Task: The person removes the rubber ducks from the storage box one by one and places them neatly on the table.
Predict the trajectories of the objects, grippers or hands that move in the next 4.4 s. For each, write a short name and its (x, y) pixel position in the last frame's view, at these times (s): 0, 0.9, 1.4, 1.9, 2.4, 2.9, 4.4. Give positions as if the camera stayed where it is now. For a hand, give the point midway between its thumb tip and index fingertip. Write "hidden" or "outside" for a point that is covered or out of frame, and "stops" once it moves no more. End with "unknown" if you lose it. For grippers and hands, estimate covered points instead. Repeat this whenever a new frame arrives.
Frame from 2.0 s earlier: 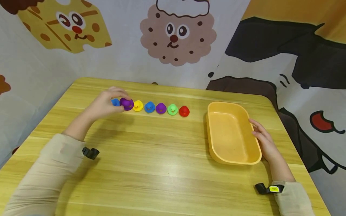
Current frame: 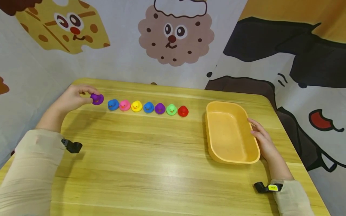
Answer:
left hand: (96, 96) (97, 99) (97, 101) stops

